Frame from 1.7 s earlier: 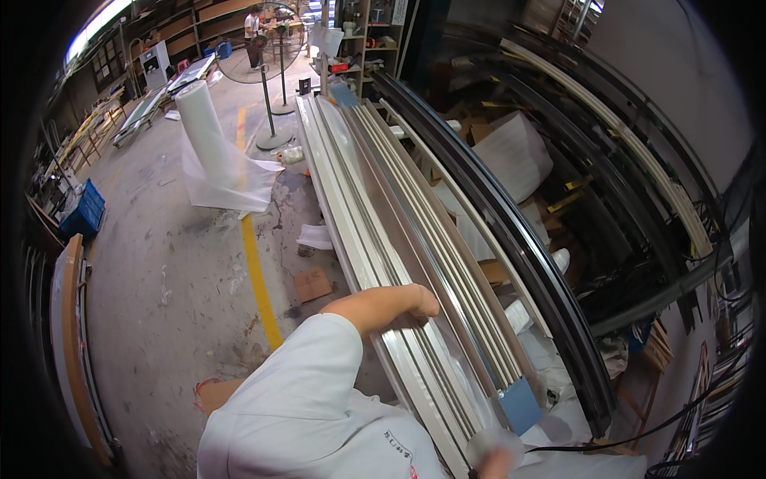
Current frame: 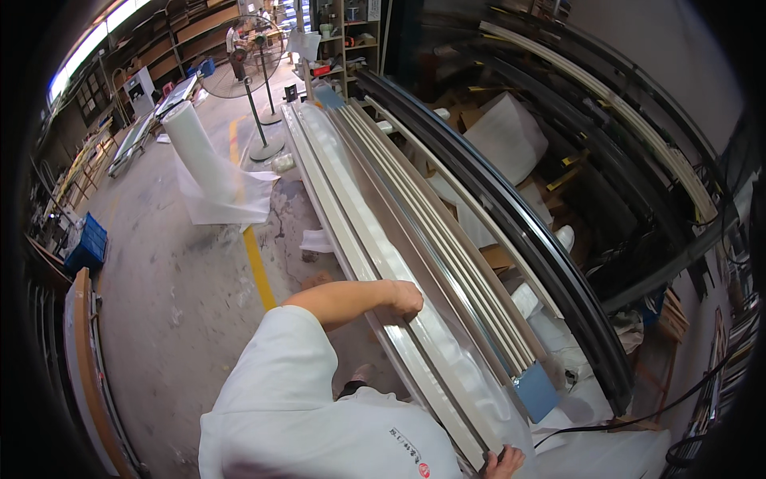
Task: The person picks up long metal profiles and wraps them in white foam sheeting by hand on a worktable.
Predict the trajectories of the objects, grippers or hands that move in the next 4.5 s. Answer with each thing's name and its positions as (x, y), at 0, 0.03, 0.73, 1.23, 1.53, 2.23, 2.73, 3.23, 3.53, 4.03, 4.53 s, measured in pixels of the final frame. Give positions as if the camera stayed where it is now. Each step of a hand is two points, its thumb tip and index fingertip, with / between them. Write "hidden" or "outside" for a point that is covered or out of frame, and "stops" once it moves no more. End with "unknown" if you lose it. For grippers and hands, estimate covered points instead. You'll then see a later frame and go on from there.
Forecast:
long cream metal profile: (407, 314) (407, 314) (418, 339) (435, 336) (435, 333) (433, 337) (428, 336) (429, 335) (421, 324) (418, 322) (389, 243)
left hand: (402, 319)/(403, 315) (403, 319)/(404, 315) (390, 295)/(403, 291) (398, 289)/(410, 285) (400, 287)/(414, 283) (397, 288)/(408, 282) (402, 293)/(410, 286) (401, 290)/(411, 286) (392, 273)/(401, 272) (397, 281)/(404, 277) (427, 247)/(421, 257)
right hand: (489, 457)/(506, 447) (488, 457)/(505, 448) (489, 450)/(500, 442) (502, 442)/(507, 435) (500, 440)/(507, 432) outside outside outside outside/(533, 470) outside/(529, 473) (504, 396)/(529, 379)

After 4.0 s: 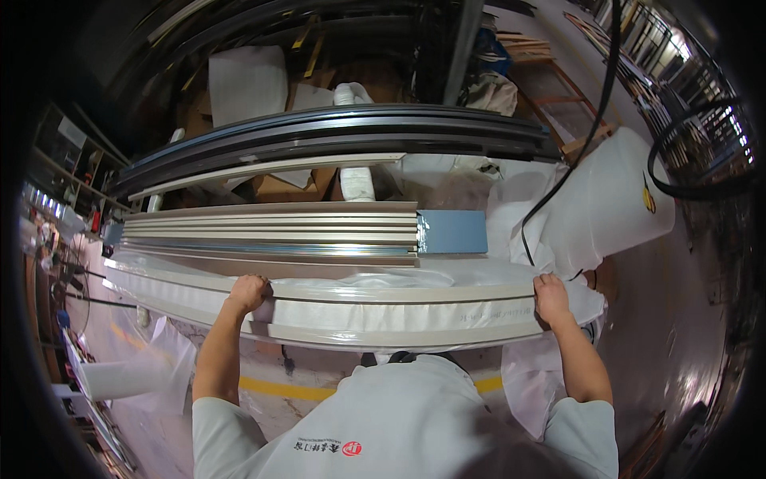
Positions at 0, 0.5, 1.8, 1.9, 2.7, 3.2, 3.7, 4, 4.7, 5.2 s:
long cream metal profile: (317, 292) (217, 291) stops
shorter cream metal profiles with handwriting: (257, 169) (257, 169) (249, 175) (249, 174) (226, 198) (204, 236) (250, 274) (262, 282) stops
left hand: (262, 297)/(263, 288) (250, 248)/(257, 258) (284, 347)/(287, 343) (284, 341)/(287, 336) (218, 200)/(233, 187) (196, 234)/(205, 225) (257, 285)/(273, 272) (269, 294)/(294, 283) (280, 295)/(294, 288) (283, 292)/(293, 291)
right hand: (539, 295)/(538, 284) (426, 271)/(427, 237) (359, 173)/(364, 160) (361, 173)/(365, 159) (324, 227)/(335, 204) (479, 304)/(474, 272) (425, 337)/(428, 327) (436, 342)/(442, 328) (409, 362)/(429, 356) (403, 366)/(417, 356)

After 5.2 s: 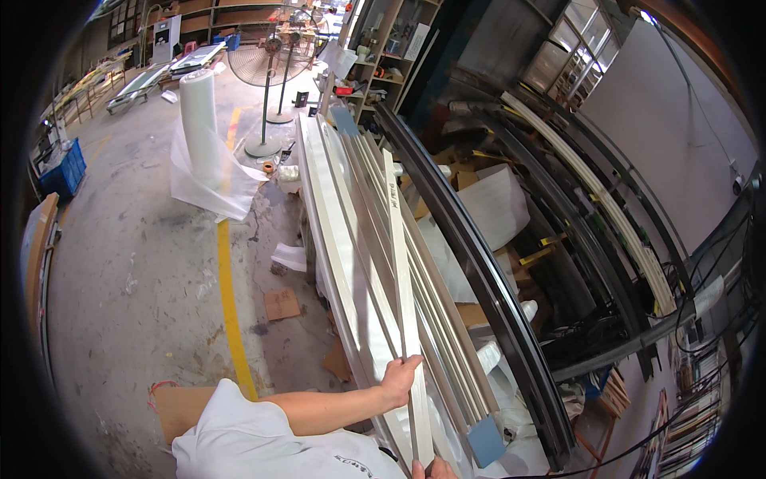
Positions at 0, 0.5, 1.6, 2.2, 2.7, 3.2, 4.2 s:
shorter cream metal profiles with handwriting: (409, 329) (408, 325) (398, 320) (395, 319) (372, 337) (365, 405) (389, 419)
left hand: (421, 357)/(422, 363) (417, 356)/(422, 366) (407, 330)/(410, 345) (410, 341)/(414, 347) (370, 302)/(376, 307) (347, 291)/(347, 294) (366, 353)/(376, 343)
right hand: (418, 464)/(430, 469) (419, 478)/(439, 473) outside/(435, 469) outside/(441, 467) (422, 466)/(440, 456) (410, 451)/(425, 446) outside

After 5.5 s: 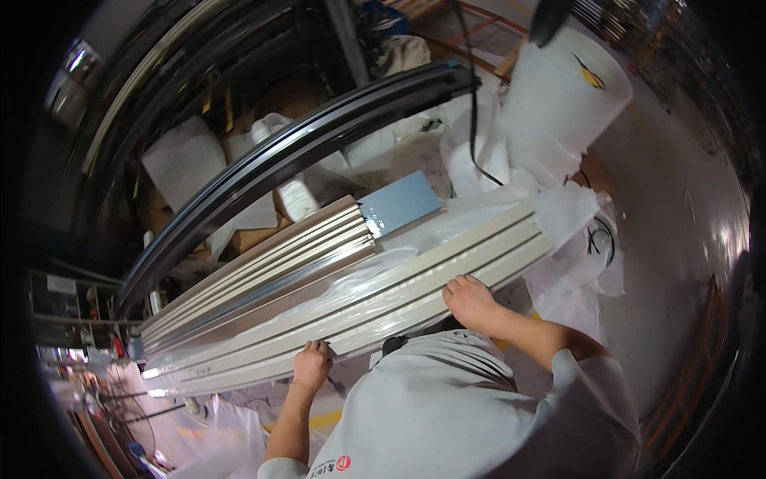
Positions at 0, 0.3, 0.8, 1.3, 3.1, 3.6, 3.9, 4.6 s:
shorter cream metal profiles with handwriting: (371, 321) (349, 326) (310, 341) (268, 351) stops
flat blue metal strip: (263, 299) (263, 299) (263, 299) (218, 316) (272, 297) (269, 284) (273, 304) (267, 312)
bunch of ribbed beige metal profiles: (254, 278) (254, 278) (254, 278) (215, 296) (227, 264) (209, 267) (219, 263) (232, 266)
left hand: (329, 363)/(324, 351) (331, 359)/(328, 349) (279, 341)/(276, 338) (207, 316)/(216, 323) (190, 278)/(196, 279) (190, 268)/(196, 274) (194, 270)/(201, 279) (201, 280)/(204, 279)
right hand: (454, 306)/(451, 297) (424, 290)/(420, 272) (362, 265)/(350, 244) (361, 261)/(350, 239) (446, 181)/(453, 184) (479, 173)/(482, 178) (493, 221)/(504, 214) (470, 214)/(468, 220)

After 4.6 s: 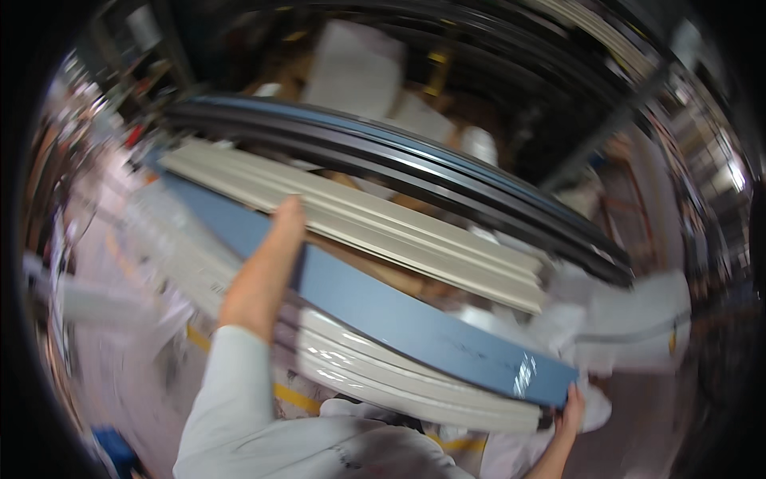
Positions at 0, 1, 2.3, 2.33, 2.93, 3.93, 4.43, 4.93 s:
flat blue metal strip: (347, 293) (383, 280) (381, 272) (382, 272) (395, 271) (376, 229) stops
bunch of ribbed beige metal profiles: (353, 219) (393, 235) (407, 233) (407, 233) (408, 234) (496, 292) stops
white foam sheet: (174, 216) (174, 216) (463, 340) (464, 340) (474, 375) (483, 380) (474, 355) (454, 355)
left hand: (308, 194)/(309, 196) (289, 190)/(292, 197) (379, 272)/(381, 289) (387, 277)/(389, 292) (399, 270)/(409, 276) (379, 373)/(395, 367) (379, 404)/(403, 397) (351, 380)/(363, 368)
right hand: (577, 389)/(569, 389) (561, 329)/(560, 328) (511, 354)/(512, 346) (512, 354)/(513, 346) (504, 423)/(512, 415) (560, 361)/(570, 354) (542, 368)/(543, 347) (525, 355)/(523, 349)

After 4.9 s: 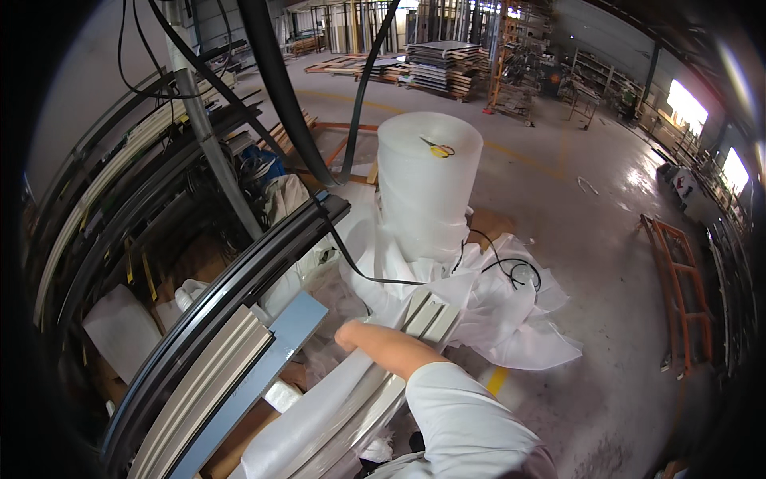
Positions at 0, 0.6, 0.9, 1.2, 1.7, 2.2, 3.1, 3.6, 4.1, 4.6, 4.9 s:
white foam sheet: (317, 413) (324, 415) (335, 401) (332, 391) (361, 340) (356, 405) (410, 372) (357, 424) (283, 459) (215, 461) (201, 474)
left hand: outside outside/(288, 474) (300, 472)/(303, 453) (291, 466)/(297, 444) (306, 459)/(310, 444) outside/(353, 469) outside/(355, 478) (374, 477)/(373, 472) outside outside unknown
right hand: (351, 347)/(347, 345) (351, 357)/(338, 360) (355, 364)/(352, 360) (352, 360)/(347, 356) (437, 316)/(436, 296) (421, 317)/(433, 300) (553, 299)/(554, 295) (535, 315)/(542, 313) outside/(284, 463) outside/(227, 469) outside

